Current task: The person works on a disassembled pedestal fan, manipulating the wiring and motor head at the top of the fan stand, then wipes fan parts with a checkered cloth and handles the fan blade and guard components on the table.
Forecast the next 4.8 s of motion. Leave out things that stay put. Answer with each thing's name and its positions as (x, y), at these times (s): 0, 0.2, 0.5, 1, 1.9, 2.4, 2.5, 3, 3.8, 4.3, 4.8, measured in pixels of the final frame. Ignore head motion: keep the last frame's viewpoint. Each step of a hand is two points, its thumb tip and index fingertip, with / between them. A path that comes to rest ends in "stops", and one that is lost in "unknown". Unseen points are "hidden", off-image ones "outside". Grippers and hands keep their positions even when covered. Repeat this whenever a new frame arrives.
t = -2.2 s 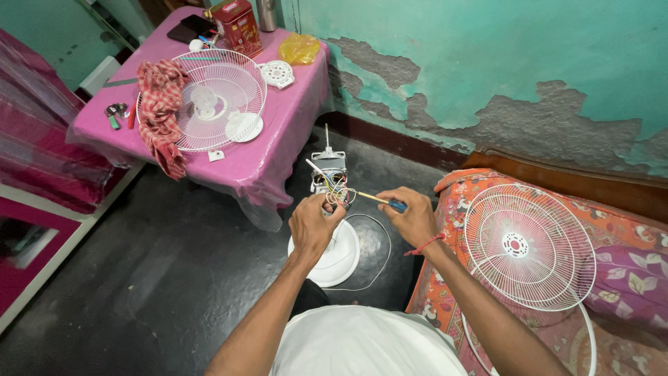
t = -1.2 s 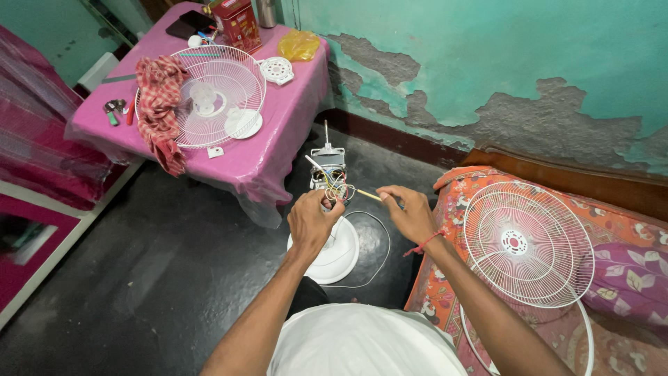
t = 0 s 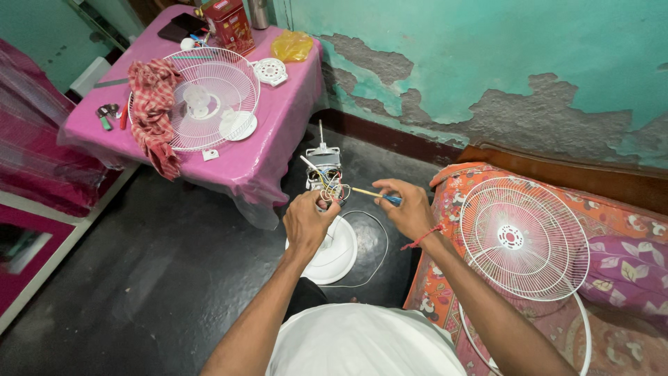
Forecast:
right hand: (378, 199)/(375, 181) (376, 198)/(375, 183) (379, 201)/(375, 183) (372, 201)/(372, 192) (378, 195)/(373, 184) (375, 193)/(370, 188) (375, 198)/(372, 191) (375, 200)/(372, 193) (373, 197)/(369, 193) (373, 202)/(370, 191) (374, 195)/(372, 203)

